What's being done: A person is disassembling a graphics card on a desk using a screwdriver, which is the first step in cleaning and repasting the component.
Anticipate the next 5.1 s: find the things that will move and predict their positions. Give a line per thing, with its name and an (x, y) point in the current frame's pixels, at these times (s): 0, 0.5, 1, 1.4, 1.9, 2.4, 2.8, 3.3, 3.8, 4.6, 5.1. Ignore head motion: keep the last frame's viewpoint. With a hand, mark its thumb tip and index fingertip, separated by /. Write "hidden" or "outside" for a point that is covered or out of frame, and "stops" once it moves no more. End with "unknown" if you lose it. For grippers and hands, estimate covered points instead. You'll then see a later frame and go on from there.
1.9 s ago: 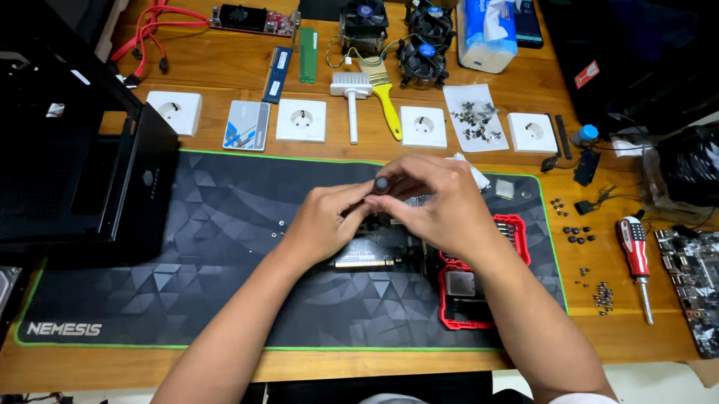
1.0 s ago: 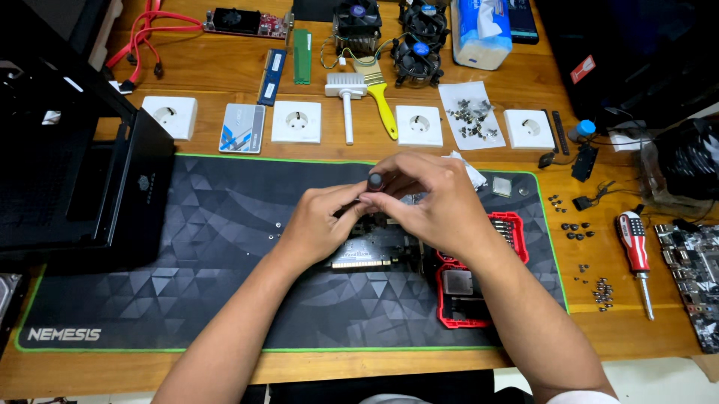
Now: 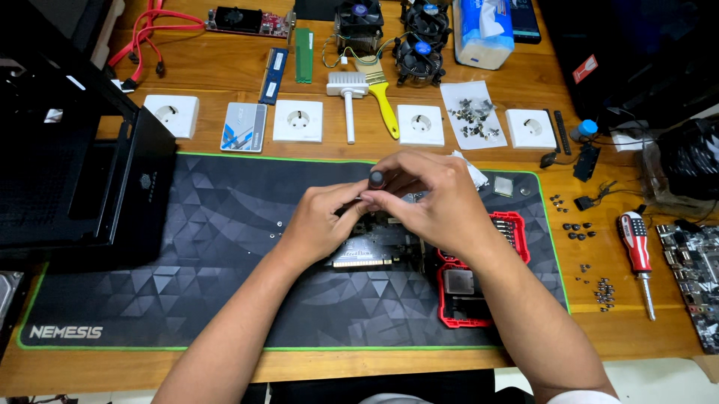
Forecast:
red and black precision screwdriver: (375, 184) (373, 181) (379, 185) (375, 196) (382, 186) (380, 188) (376, 191) (361, 184) (303, 150) (234, 126) (236, 126)
left hand: (374, 200)/(382, 178) (375, 200)/(382, 176) (379, 201)/(377, 189) (381, 209)/(378, 201) (381, 204)/(377, 197) (384, 210)/(377, 195) (382, 205)/(373, 198) (370, 198)/(364, 192) (323, 165)/(319, 159) (255, 131)/(248, 126) (260, 133)/(252, 128)
right hand: (366, 198)/(371, 174) (365, 195)/(373, 172) (373, 195)/(363, 165) (376, 200)/(353, 184) (375, 195)/(361, 173) (371, 199)/(365, 175) (367, 206)/(367, 177) (403, 189)/(395, 172) (374, 222)/(373, 217) (316, 235)/(311, 232) (287, 234)/(285, 231)

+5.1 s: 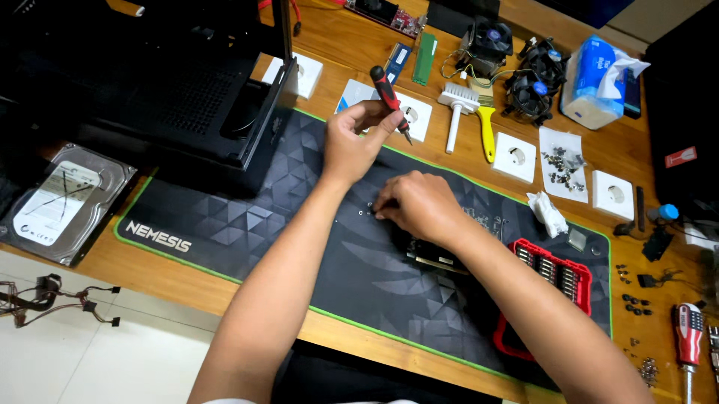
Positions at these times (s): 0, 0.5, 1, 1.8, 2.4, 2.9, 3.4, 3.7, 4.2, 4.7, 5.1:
red and black precision screwdriver: (391, 102) (390, 103) (390, 104) (420, 135) (391, 160) (396, 158) stops
graphics card circuit board: (438, 249) (438, 249) (438, 249) (438, 249) (438, 249) (438, 249) (442, 230) (442, 228) (482, 225) (503, 234) (520, 228)
silver heatsink with black fan shroud: (406, 223) (406, 223) (406, 223) (406, 223) (406, 223) (406, 223) (406, 218) (403, 218) (434, 226) (445, 228) (431, 226)
left hand: (407, 115)/(398, 108) (407, 115)/(398, 111) (408, 115)/(400, 112) (419, 146)/(421, 138) (385, 175)/(385, 161) (409, 155)/(416, 144) (403, 247)/(440, 170) (403, 259)/(439, 171) (403, 260)/(444, 156) (425, 266)/(460, 169) (408, 259)/(452, 161)
right hand: (380, 215)/(379, 211) (385, 214)/(384, 211) (378, 206)/(378, 205) (547, 220)/(549, 212) (564, 237)/(563, 229) (540, 242)/(545, 227) (453, 280)/(461, 199) (449, 274)/(454, 193) (484, 274)/(499, 184) (502, 280)/(536, 178) (512, 276)/(546, 173)

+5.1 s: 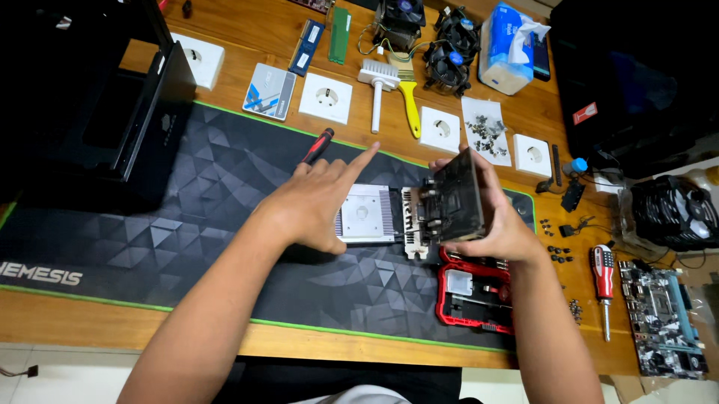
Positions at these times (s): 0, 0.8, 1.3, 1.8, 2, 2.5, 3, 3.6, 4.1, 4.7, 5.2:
graphics card circuit board: (452, 202) (450, 204) (451, 202) (453, 203) (443, 200) (423, 204) (424, 207) (425, 211) (429, 239) (433, 240) (425, 247)
silver heatsink with black fan shroud: (363, 213) (359, 215) (360, 213) (367, 209) (366, 202) (352, 195) (347, 197) (344, 200) (345, 206) (349, 210) (342, 223)
left hand: (338, 253)/(370, 144) (335, 255)/(372, 153) (331, 252)/(372, 149) (343, 250)/(378, 145) (353, 242)/(388, 125) (344, 239)/(375, 111) (330, 236)/(363, 135) (333, 238)/(361, 144) (335, 252)/(361, 155) (354, 251)/(344, 174) (358, 260)/(317, 197)
right hand: (442, 253)/(461, 146) (452, 252)/(460, 154) (449, 254)/(471, 145) (485, 212)/(487, 198) (478, 207)/(480, 195) (467, 213)/(470, 189) (463, 218)/(467, 193) (461, 220)/(467, 197) (459, 262)/(484, 225) (433, 273)/(461, 262) (416, 279)/(473, 260)

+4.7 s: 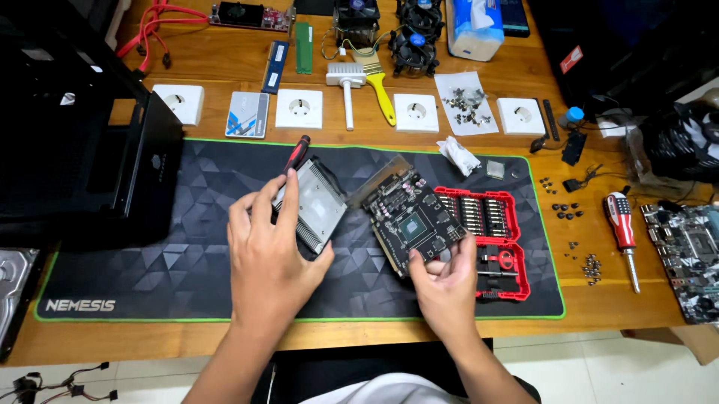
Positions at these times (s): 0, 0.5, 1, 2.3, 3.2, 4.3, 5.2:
graphics card circuit board: (411, 220) (403, 228) (394, 245) (385, 251) stops
silver heatsink with black fan shroud: (315, 206) (319, 220) (324, 233) stops
left hand: (324, 242)/(292, 174) (338, 251)/(287, 200) (344, 258)/(290, 206) (351, 262)/(363, 227) (362, 264)/(371, 232) (370, 266)/(376, 235) (363, 264)/(372, 234)
right hand: (413, 251)/(439, 235) (396, 259)/(450, 232) (398, 292)/(427, 254) (378, 223)/(377, 216) (369, 222)/(373, 219) (368, 218)/(366, 220) (369, 211)/(369, 212)

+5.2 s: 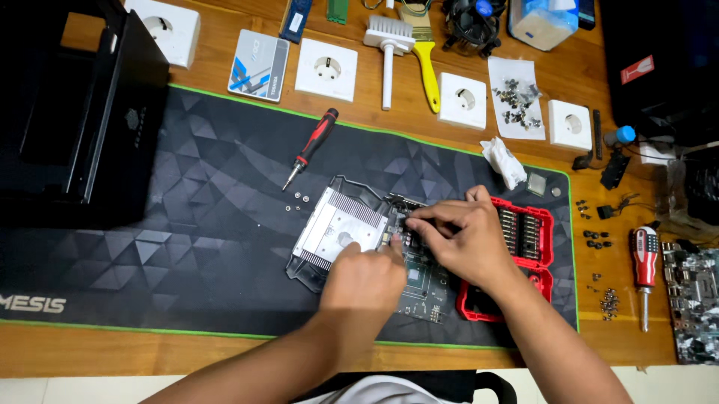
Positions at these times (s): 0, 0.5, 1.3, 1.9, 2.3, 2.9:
silver heatsink with black fan shroud: (343, 238) (355, 241) (347, 243) (238, 268) (209, 255) (210, 247)
left hand: (382, 273)/(395, 239) (361, 268)/(344, 235) (373, 278)/(298, 221) (285, 304)/(168, 298) (252, 291)/(141, 281) (255, 287)/(145, 263)
right hand: (408, 222)/(408, 223) (412, 227)/(410, 226) (517, 206)/(525, 196) (520, 209)/(531, 200) (512, 209)/(521, 198) (520, 206)/(525, 203)

